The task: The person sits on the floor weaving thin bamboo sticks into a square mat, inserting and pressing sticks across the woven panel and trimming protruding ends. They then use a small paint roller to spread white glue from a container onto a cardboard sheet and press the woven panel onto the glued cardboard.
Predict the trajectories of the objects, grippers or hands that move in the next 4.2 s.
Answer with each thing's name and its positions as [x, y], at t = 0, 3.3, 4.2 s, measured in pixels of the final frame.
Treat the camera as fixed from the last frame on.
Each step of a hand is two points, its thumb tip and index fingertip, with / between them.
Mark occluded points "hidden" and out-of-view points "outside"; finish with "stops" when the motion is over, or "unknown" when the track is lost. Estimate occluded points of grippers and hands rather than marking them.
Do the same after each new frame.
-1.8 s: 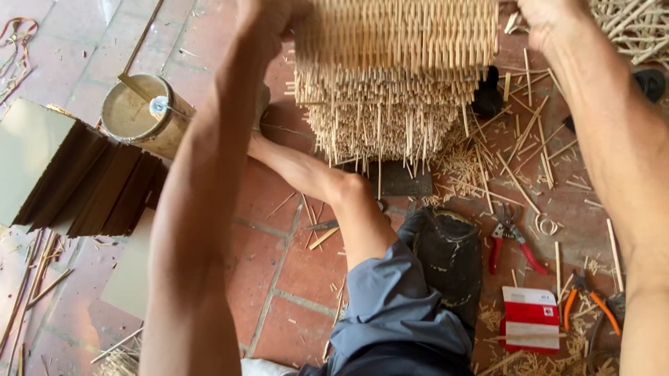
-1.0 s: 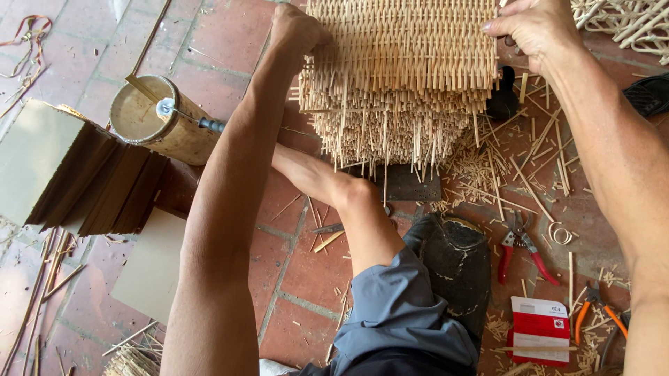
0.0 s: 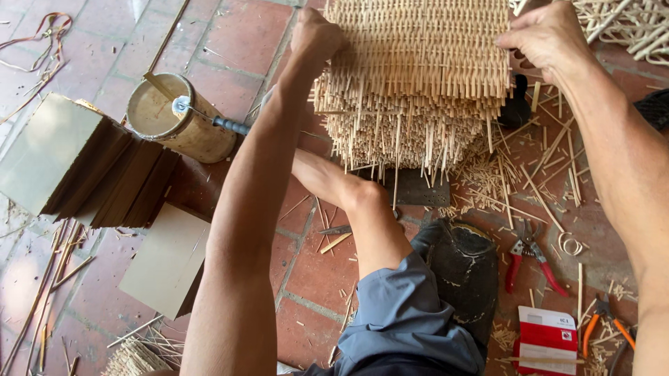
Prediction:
left hand: [341, 38]/[315, 23] [360, 26]/outside outside

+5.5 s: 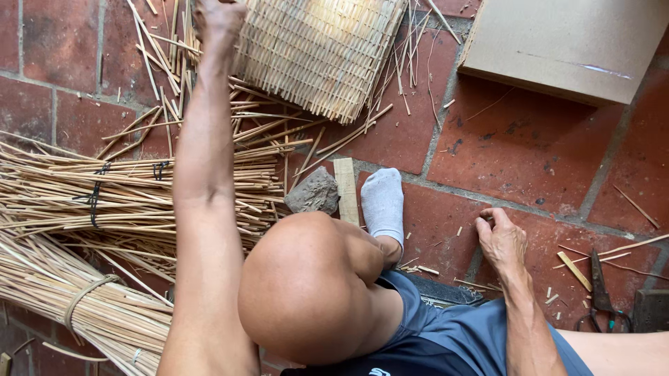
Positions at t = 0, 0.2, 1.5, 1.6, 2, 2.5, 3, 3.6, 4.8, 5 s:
woven bamboo mat: [319, 44] [311, 43] [479, 198] [479, 198] [479, 195] [481, 204] [478, 204] [479, 205] [486, 203] [485, 204]
short flat bamboo stick: [575, 270] [575, 270] [575, 270] [575, 270] [579, 253] [577, 180] [566, 181] [545, 166] [497, 137] [494, 136]
left hand: outside outside [394, 184]/[412, 192] [403, 188]/[423, 191] [489, 253]/[519, 216] [494, 272]/[526, 235] [494, 274]/[527, 236] [488, 270]/[526, 236] [482, 262]/[516, 225] [481, 263]/[514, 225]
right hand: [478, 217]/[483, 211] [478, 215]/[483, 209] [571, 265]/[581, 244] [563, 277]/[566, 271] [576, 253]/[573, 251] [583, 173]/[583, 171] [576, 175]/[577, 169] [553, 159]/[549, 163] [506, 128]/[502, 132] [507, 127]/[503, 127]

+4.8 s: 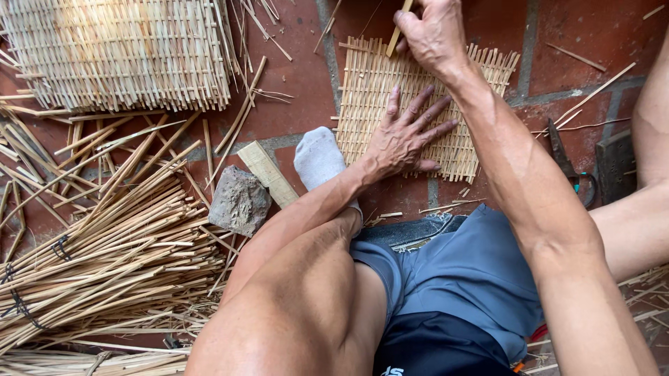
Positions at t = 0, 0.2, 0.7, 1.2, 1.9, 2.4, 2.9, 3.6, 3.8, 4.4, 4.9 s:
woven bamboo mat: [420, 109] [420, 109] [421, 108] [417, 110] [415, 113] [417, 114] [419, 111] [417, 115] [424, 122] [423, 127] [413, 117]
short flat bamboo stick: [399, 25] [395, 26] [395, 22] [434, 18] [453, 31] [422, 62] [447, 60] [450, 26] [439, 7] [423, 28] [559, 85]
left hand: [440, 171]/[460, 118] [439, 172]/[458, 118] [439, 171]/[457, 117] [438, 173]/[457, 120] [435, 174]/[453, 123] [394, 114]/[398, 120] [403, 117]/[410, 112] [417, 61]/[430, 12] [411, 78]/[425, 21] [408, 76]/[423, 37] [399, 62]/[413, 29]
right hand: [407, 7]/[404, 15] [407, 5]/[402, 7] [407, 12]/[398, 17] outside/[438, 5] [464, 7]/[459, 18] [420, 68]/[424, 81] [430, 51]/[430, 53] [435, 41]/[439, 43] [423, 44]/[423, 49] [411, 68]/[423, 72] [544, 92]/[533, 92]

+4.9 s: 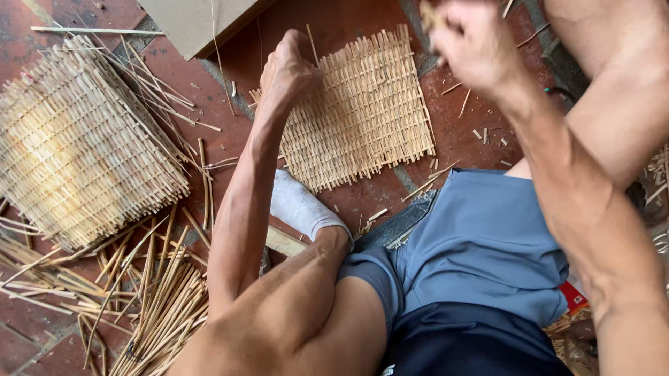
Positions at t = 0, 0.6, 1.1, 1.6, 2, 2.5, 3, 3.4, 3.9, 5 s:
woven bamboo mat: [348, 110] [339, 100] [336, 107] [337, 109] [336, 108] [337, 106] [339, 100] [344, 101] [346, 98] hidden
short flat bamboo stick: [432, 19] [415, 145] [413, 152] [413, 149] [415, 153] [399, 151] [384, 161] [379, 159] [381, 161] [340, 175]
left hand: [309, 70]/[306, 38] [385, 112]/[386, 68] [393, 111]/[393, 69] [394, 115]/[395, 70] [394, 114]/[394, 68] [396, 112]/[395, 65] [375, 98]/[368, 56] [365, 115]/[358, 73] [364, 106]/[357, 63] unknown
right hand: [434, 29]/[427, 34] [415, 154]/[425, 153] [417, 160]/[426, 161] [416, 155]/[424, 160] [415, 160]/[424, 167] [403, 153]/[411, 161] [389, 166]/[397, 168] [384, 160]/[391, 168] [381, 163]/[389, 168] [346, 179]/[354, 183]

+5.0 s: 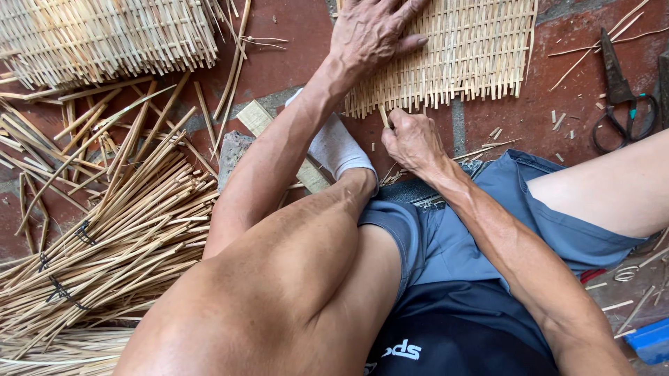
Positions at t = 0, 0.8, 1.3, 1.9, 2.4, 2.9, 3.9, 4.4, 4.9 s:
woven bamboo mat: hidden [436, 28] [433, 34] [433, 31] [418, 25] stops
short flat bamboo stick: [385, 117] [406, 115] [385, 117] [371, 117] [444, 116] [447, 110] [482, 109] [495, 109] [497, 111]
right hand: [390, 123]/[397, 131] [403, 121]/[410, 127] [388, 122]/[395, 130] [368, 122]/[373, 122] [443, 122]/[448, 125] [446, 117]/[452, 123] [475, 112]/[479, 120] [492, 115]/[495, 123] [493, 116]/[496, 122]

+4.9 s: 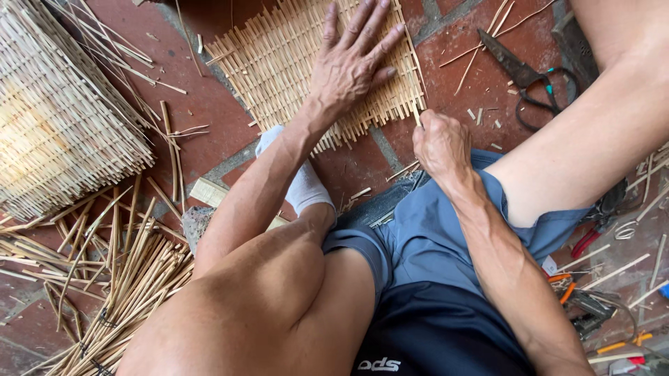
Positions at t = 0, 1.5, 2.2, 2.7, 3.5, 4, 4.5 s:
woven bamboo mat: [319, 65] [328, 53] [324, 59] [325, 59] [318, 53] [315, 32] [316, 55]
short flat bamboo stick: [417, 116] [423, 132] stops
left hand: [400, 70]/[405, 20] [318, 76]/[303, 33] [327, 91]/[296, 40] [322, 89]/[297, 45] [266, 117]/[252, 100] [328, 124]/[318, 99] [309, 146]/[298, 119]
right hand: [418, 120]/[423, 124] [338, 113]/[343, 121] [343, 140]/[343, 131] [327, 158]/[312, 146] [373, 91]/[375, 91] [352, 124]/[341, 103] outside

